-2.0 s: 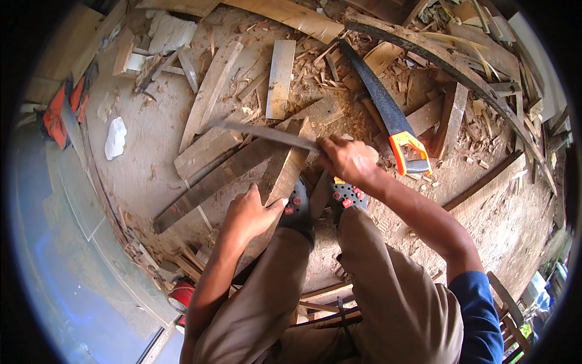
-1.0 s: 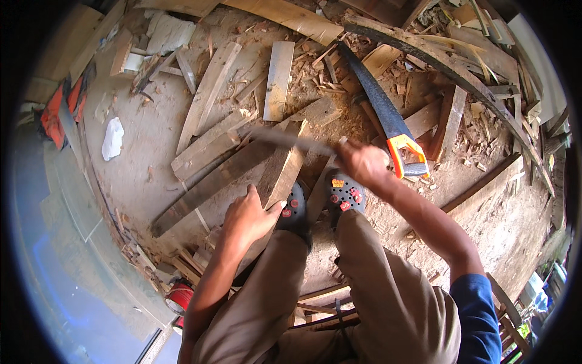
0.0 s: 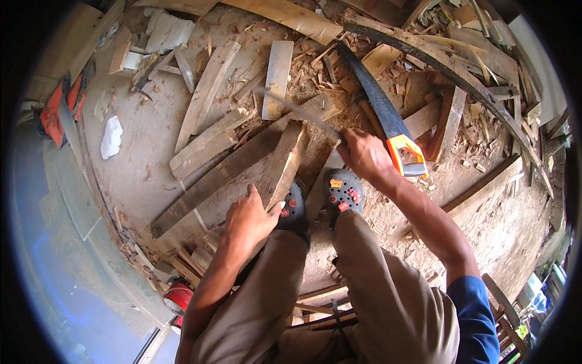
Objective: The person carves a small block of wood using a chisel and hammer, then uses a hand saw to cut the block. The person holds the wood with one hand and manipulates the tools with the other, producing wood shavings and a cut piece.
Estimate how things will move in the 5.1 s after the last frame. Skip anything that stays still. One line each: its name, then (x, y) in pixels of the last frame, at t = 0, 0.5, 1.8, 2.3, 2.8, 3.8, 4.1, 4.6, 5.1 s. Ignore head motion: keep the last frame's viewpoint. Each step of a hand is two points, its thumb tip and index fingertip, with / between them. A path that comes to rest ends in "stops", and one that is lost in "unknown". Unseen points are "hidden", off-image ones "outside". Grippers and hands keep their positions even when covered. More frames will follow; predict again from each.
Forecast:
machete with wooden handle: (307, 116) (312, 109) (303, 103) (303, 108) (308, 95) (320, 109) (310, 107) (296, 99) (304, 109)
long wooden block with carved end: (274, 185) (252, 169) (248, 167) (245, 167) (249, 166) (250, 160) (242, 153) (250, 158) (250, 158)
left hand: (280, 206)/(246, 186) (255, 187)/(235, 164) (286, 147)/(276, 119) (286, 141)/(275, 119) (284, 144)/(272, 118) (290, 152)/(278, 116) (294, 141)/(278, 109) (304, 138)/(276, 113) (298, 137)/(274, 113)
right hand: (335, 151)/(341, 140) (343, 150)/(347, 143) (327, 150)/(331, 139) (326, 153)/(329, 140) (328, 148)/(331, 133) (343, 157)/(345, 147) (332, 155)/(337, 147) (324, 148)/(326, 137) (327, 150)/(330, 142)

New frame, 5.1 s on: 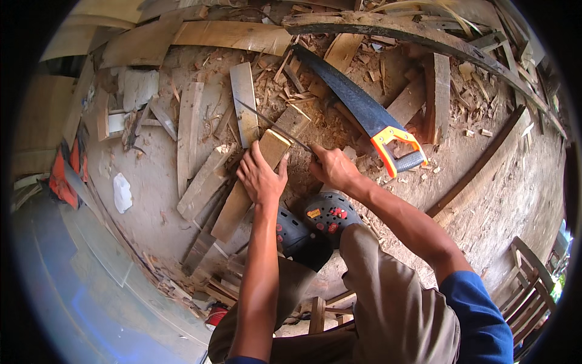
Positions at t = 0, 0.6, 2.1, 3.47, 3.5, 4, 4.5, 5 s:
machete with wooden handle: (280, 129) (281, 132) (298, 121) (286, 134) (283, 131) (276, 112) (279, 126) (294, 130)
right hand: (314, 164)/(316, 155) (313, 168)/(316, 159) (323, 165)/(328, 159) (313, 163)/(311, 153) stops

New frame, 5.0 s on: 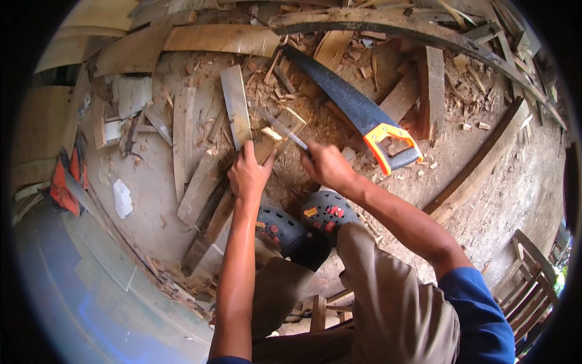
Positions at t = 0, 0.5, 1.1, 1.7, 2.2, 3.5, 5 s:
machete with wooden handle: (286, 131) (269, 118) (272, 123) (273, 125) (274, 131) (299, 121) (266, 126)
right hand: (304, 159)/(306, 154) (299, 154)/(301, 152) (299, 155)/(304, 152) (298, 158)/(302, 154) (302, 156)/(305, 154) (309, 164)/(320, 146) (307, 170)/(314, 166)

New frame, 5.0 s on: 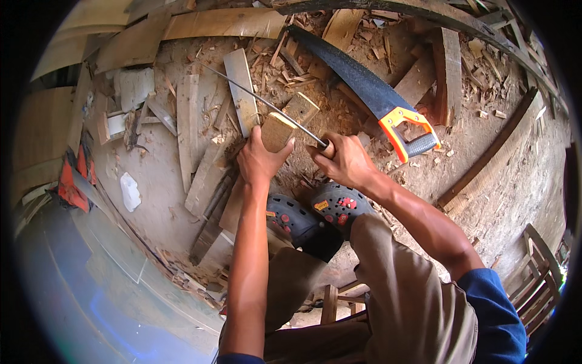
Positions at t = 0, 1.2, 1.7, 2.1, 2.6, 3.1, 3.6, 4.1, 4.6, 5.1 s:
machete with wooden handle: (275, 109) (309, 130) (298, 103) (287, 117) (295, 112) (305, 132) (316, 101) (300, 107) (305, 104) (288, 111)
long wooden block with carved end: (243, 182) (244, 177) (243, 183) (242, 183) (242, 180) (240, 181) (231, 184) (238, 184) stops
left hand: (291, 141)/(263, 131) (288, 140)/(261, 131) (287, 143)/(259, 131) (288, 142)/(260, 130) (287, 140)/(261, 134) (287, 140)/(258, 124) (282, 148)/(264, 125) (285, 137)/(258, 124) (284, 154)/(252, 134) (285, 141)/(262, 131)
right hand: (319, 155)/(327, 152) (331, 164)/(337, 161) (328, 156)/(335, 156) (324, 155)/(335, 159) (327, 160)/(336, 162) (333, 170)/(341, 171) (341, 155)/(349, 157) (331, 158)/(338, 158) (336, 155)/(344, 156) (324, 160)/(333, 159)

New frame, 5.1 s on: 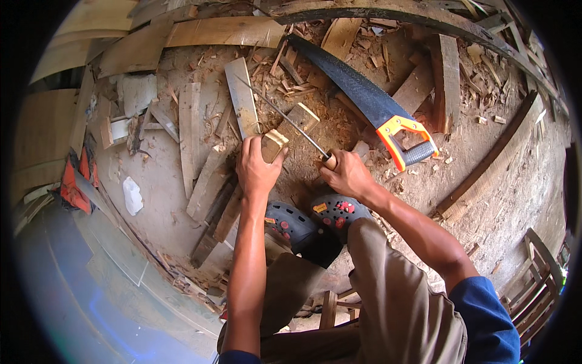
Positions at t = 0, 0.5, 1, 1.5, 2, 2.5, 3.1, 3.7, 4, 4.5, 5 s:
machete with wooden handle: (288, 120) (285, 121) (287, 130) (275, 117) (284, 130) (292, 127) (273, 109) (281, 105) (280, 102) (277, 115) (280, 128)
right hand: (323, 168)/(332, 167) (321, 170)/(329, 167) (321, 171)/(329, 168) (319, 169)/(326, 167) (320, 169)/(328, 166) (315, 165)/(325, 164) (313, 166)/(321, 164) (317, 163)/(326, 163) (318, 164)/(327, 165) (316, 163)/(326, 162) (312, 165)/(321, 164)

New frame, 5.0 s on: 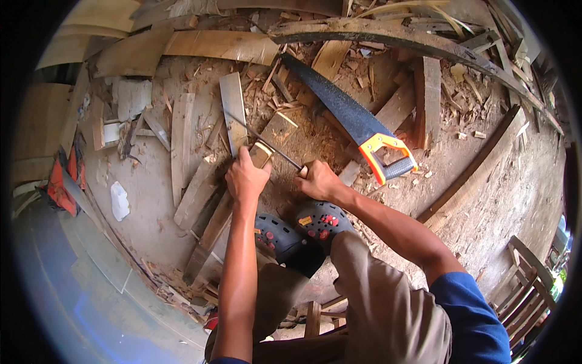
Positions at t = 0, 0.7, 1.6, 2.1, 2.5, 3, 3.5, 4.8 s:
machete with wooden handle: (267, 144) (264, 143) (273, 148) (296, 123) (291, 135) (268, 135) (270, 140) (262, 138)
long wooden block with carved end: (225, 210) (223, 210) (223, 211) (228, 183) (216, 194) (225, 197) (225, 199) (226, 202)
left hand: (269, 159)/(247, 151) (270, 160)/(246, 155) (265, 158)/(244, 152) (255, 152)/(244, 138) (265, 164)/(236, 143) (273, 160)/(248, 148) (271, 160)/(247, 150) (269, 162)/(245, 153)
right hand: (296, 179)/(304, 178) (297, 181)/(308, 182) (303, 181)/(311, 182) (316, 171)/(327, 178) (314, 181)/(325, 185) (301, 179)/(310, 181) (302, 182)/(312, 181) (297, 184)/(308, 185)

